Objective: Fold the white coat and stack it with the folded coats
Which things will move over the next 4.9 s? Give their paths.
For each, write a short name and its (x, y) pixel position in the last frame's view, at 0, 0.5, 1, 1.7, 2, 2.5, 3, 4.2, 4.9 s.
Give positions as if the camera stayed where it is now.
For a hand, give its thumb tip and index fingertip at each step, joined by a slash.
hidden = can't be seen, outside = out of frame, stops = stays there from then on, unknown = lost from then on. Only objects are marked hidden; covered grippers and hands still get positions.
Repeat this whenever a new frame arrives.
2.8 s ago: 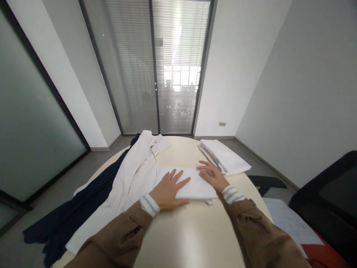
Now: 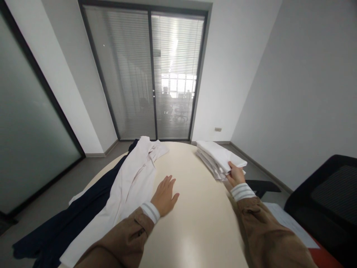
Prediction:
long-sleeved white coat: (128, 189) (128, 189) (128, 189) (128, 189) (128, 189) (126, 185) (135, 186) (154, 190) (154, 195)
left hand: (177, 194)/(175, 180) (177, 194)/(175, 181) (177, 194)/(175, 181) (174, 192)/(172, 180) (155, 179)/(151, 172) (136, 171)/(140, 166) (162, 182)/(171, 180) (132, 174)/(135, 166) unknown
right hand: (227, 161)/(233, 159) (228, 162)/(241, 160) unknown

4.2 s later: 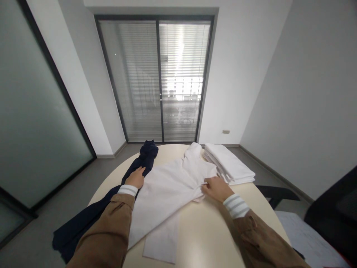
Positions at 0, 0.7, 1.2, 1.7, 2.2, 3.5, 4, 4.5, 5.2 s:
long-sleeved white coat: (165, 192) (165, 196) (173, 209) (177, 210) (188, 214) (186, 214) (185, 217) (184, 214) (176, 206)
navy blue garment: (108, 199) (108, 199) (103, 198) (106, 203) (122, 202) stops
right hand: (204, 186)/(206, 189) (182, 213)/(172, 210) (209, 232)/(204, 232) (200, 189)/(198, 186) (225, 187)/(226, 190) (201, 179)/(201, 169) (190, 196)/(187, 174) (193, 183)/(192, 172) (200, 193)/(191, 185)

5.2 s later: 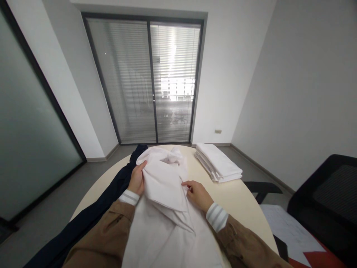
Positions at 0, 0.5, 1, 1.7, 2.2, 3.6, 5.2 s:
long-sleeved white coat: (166, 206) (163, 201) (162, 203) (163, 205) (168, 198) (170, 212) (170, 217)
left hand: (149, 162)/(150, 159) (139, 166)/(136, 161) (150, 184)/(146, 162) (160, 184)/(151, 184) (170, 230)/(168, 215) (142, 196)/(140, 207) (138, 184)/(140, 176)
right hand: (191, 192)/(182, 185) (195, 189)/(188, 183) (184, 191)/(179, 189) (193, 197)/(188, 193) (188, 195)/(187, 196) (195, 216)/(190, 206) (191, 242)/(182, 204)

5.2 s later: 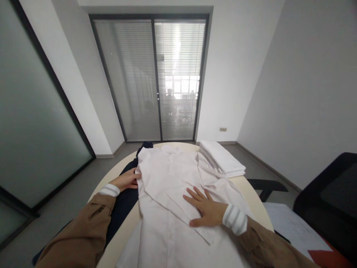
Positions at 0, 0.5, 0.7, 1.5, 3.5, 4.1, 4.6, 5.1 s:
left hand: (144, 177)/(146, 170) (130, 173)/(130, 174) (132, 172)/(133, 171) (136, 171)/(138, 164) (127, 174)/(131, 171) (135, 170)/(133, 173) (131, 168)/(131, 171) (133, 171)/(130, 171)
right hand: (192, 229)/(185, 196) (196, 231)/(185, 197) (196, 234)/(184, 199) outside outside (182, 185)/(184, 186) (182, 183)/(184, 186) (183, 188)/(188, 190)

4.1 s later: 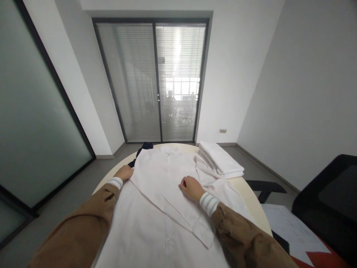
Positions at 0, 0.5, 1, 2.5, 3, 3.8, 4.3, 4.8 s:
left hand: (135, 170)/(133, 173) (131, 168)/(131, 171) (133, 171)/(130, 171) (192, 208)/(194, 190) (171, 176)/(176, 172) (171, 182)/(174, 172) (174, 178)/(181, 182) (151, 175)/(142, 193)

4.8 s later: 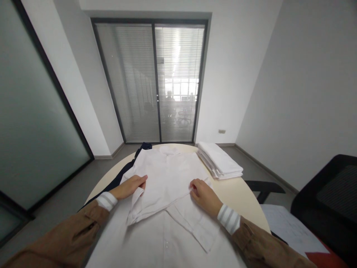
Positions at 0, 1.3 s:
left hand: (149, 176)/(141, 194) (132, 201)/(136, 192)
right hand: (195, 192)/(191, 189) (190, 181)/(190, 174)

